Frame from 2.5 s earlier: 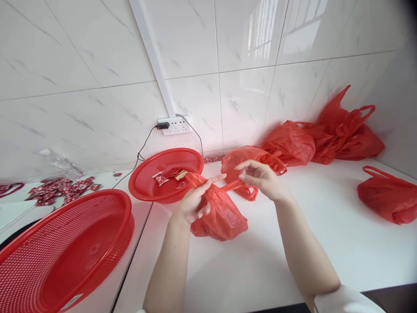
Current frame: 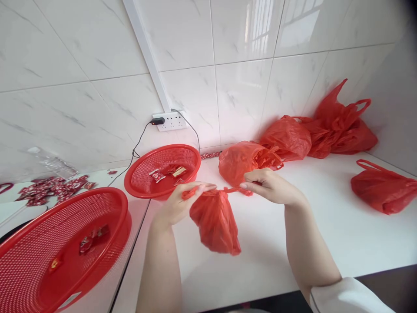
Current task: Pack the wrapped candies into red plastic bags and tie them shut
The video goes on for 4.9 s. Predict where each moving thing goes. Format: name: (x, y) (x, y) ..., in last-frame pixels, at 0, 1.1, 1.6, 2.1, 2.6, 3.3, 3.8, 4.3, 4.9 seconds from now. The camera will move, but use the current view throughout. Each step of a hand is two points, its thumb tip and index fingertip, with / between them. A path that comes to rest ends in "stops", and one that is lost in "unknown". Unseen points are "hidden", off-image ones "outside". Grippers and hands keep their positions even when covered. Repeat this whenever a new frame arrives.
red plastic bag: (215, 219) (352, 197) stops
red plastic bag: hidden hidden hidden (226, 179) (196, 166) (229, 179) (228, 198) (231, 209) (225, 225)
red bag stuffed with spare bags: (245, 162) (245, 162) (242, 164) (245, 187) (247, 159) (251, 158) stops
left hand: (205, 188)/(215, 192) (215, 199)/(217, 200) (217, 197)/(221, 196) (231, 183)/(226, 168) (180, 170)/(177, 172) (176, 177)/(174, 168) unknown
right hand: (243, 185)/(259, 193) (286, 157)/(283, 159) (269, 156)/(268, 157) (240, 180)/(238, 171) (259, 170)/(258, 161) (248, 176)/(243, 173) (239, 192)/(232, 187) (226, 211)/(224, 212) (226, 213)/(222, 214)

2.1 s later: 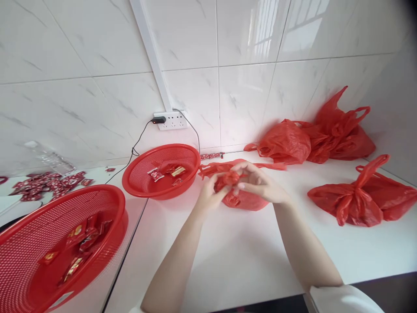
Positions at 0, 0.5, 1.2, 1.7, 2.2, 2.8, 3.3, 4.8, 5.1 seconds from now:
red plastic bag: (226, 181) (198, 166) (230, 181) (229, 202) (231, 218) (223, 234) (214, 235) (209, 231) (209, 231)
red bag stuffed with spare bags: (246, 190) (247, 161) (252, 161) stops
red plastic colander basket: (161, 170) (161, 170) (161, 170) (161, 170) (161, 170) (161, 170) (161, 170) (201, 165) (194, 164)
bunch of red and gold wrapped candies: (167, 172) (167, 172) (167, 172) (167, 172) (167, 172) (167, 172) (167, 172) (210, 183) (203, 183)
left hand: (230, 185)/(226, 170) (180, 170)/(177, 172) (176, 177)/(173, 167) unknown
right hand: (240, 182)/(238, 173) (258, 173)/(258, 164) (247, 178)/(242, 175) (238, 194)/(231, 189) (224, 213)/(222, 214) (224, 215)/(219, 215) (225, 213)/(222, 199) (221, 195)/(216, 189) (215, 198)/(211, 195)

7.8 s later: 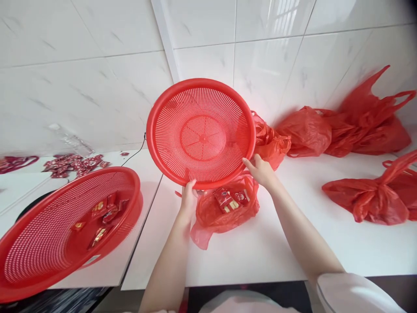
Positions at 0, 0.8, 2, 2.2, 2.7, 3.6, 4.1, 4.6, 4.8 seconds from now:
red plastic bag: (225, 209) (225, 209) (225, 209) (225, 209) (225, 209) (237, 201) (239, 200) (234, 180) (227, 173)
red plastic colander basket: (201, 134) (222, 133) (64, 253) (63, 259) (80, 215) stops
left hand: (197, 180)/(200, 180) (160, 187)/(144, 182) (186, 181)/(188, 179) (185, 182)/(181, 182) (188, 182)/(186, 181) (190, 200)/(189, 199) (221, 180)/(215, 150) (214, 161)/(214, 155) (205, 158)/(216, 155)
right hand: (244, 159)/(248, 164) (254, 149)/(254, 155) (157, 222)/(164, 225) (136, 231)/(145, 231) (159, 227)/(149, 218) (284, 144)/(280, 141) (234, 179)/(230, 180) (253, 155)/(263, 128) (246, 156)/(240, 146)

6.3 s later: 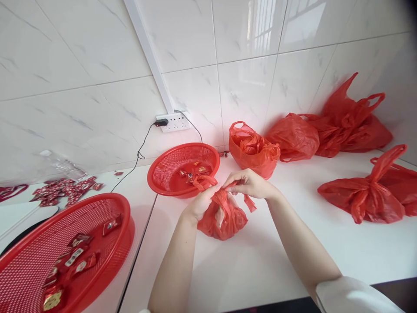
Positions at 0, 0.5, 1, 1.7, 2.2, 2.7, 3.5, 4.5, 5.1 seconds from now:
red plastic bag: (223, 216) (222, 203) (224, 201) (224, 205) (227, 209) (232, 208) (272, 211) (374, 192) (374, 192)
red bag stuffed with spare bags: (254, 152) (254, 152) (254, 152) (254, 152) (254, 152) (254, 152) (254, 152) (254, 152) (246, 160)
left hand: (220, 182)/(233, 204) (220, 190)/(221, 180) (224, 198)/(223, 194) (222, 188)/(226, 188) (225, 195)/(231, 191) (213, 194)/(214, 206) (218, 198)/(220, 192) (197, 188)/(198, 185) (204, 191)/(207, 187)
right hand: (228, 190)/(224, 189) (231, 190)/(225, 184) (229, 192)/(214, 176) (225, 187)/(227, 188) (233, 169)/(235, 170) (259, 179)/(252, 180) (295, 209)/(280, 208) (284, 170)/(280, 164) (248, 153)/(247, 149)

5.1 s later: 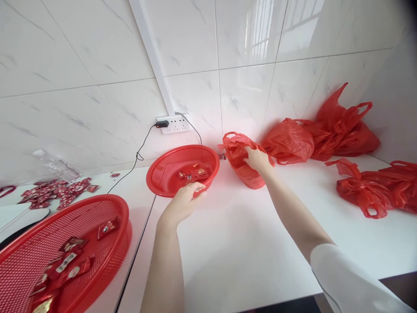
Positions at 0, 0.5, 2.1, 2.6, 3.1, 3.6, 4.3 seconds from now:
red plastic bag: hidden (216, 183) (246, 205) (239, 216) (233, 223) (228, 222) (230, 225)
red bag stuffed with spare bags: (246, 163) (258, 163) stops
left hand: (206, 192)/(208, 189) (207, 177)/(213, 168) (216, 208)/(221, 194) (211, 213)/(214, 207) (208, 239)/(223, 220) (210, 235)/(221, 217) (189, 202)/(189, 198)
right hand: (247, 156)/(247, 153) (234, 183)/(240, 184) (271, 184)/(265, 175) unknown

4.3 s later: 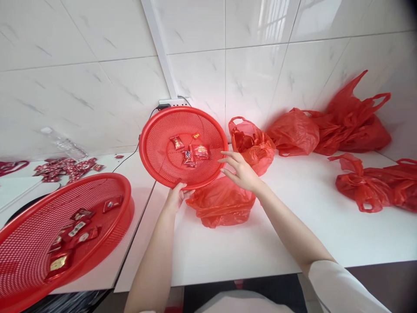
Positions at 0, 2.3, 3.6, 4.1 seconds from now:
red plastic colander basket: (65, 233) (65, 233) hidden (188, 157)
red plastic colander basket: (184, 148) (236, 148) (153, 163) (61, 249)
bunch of red and gold wrapped candies: (190, 150) (222, 201) stops
left hand: (188, 184)/(188, 181) (197, 188)/(194, 182) unknown

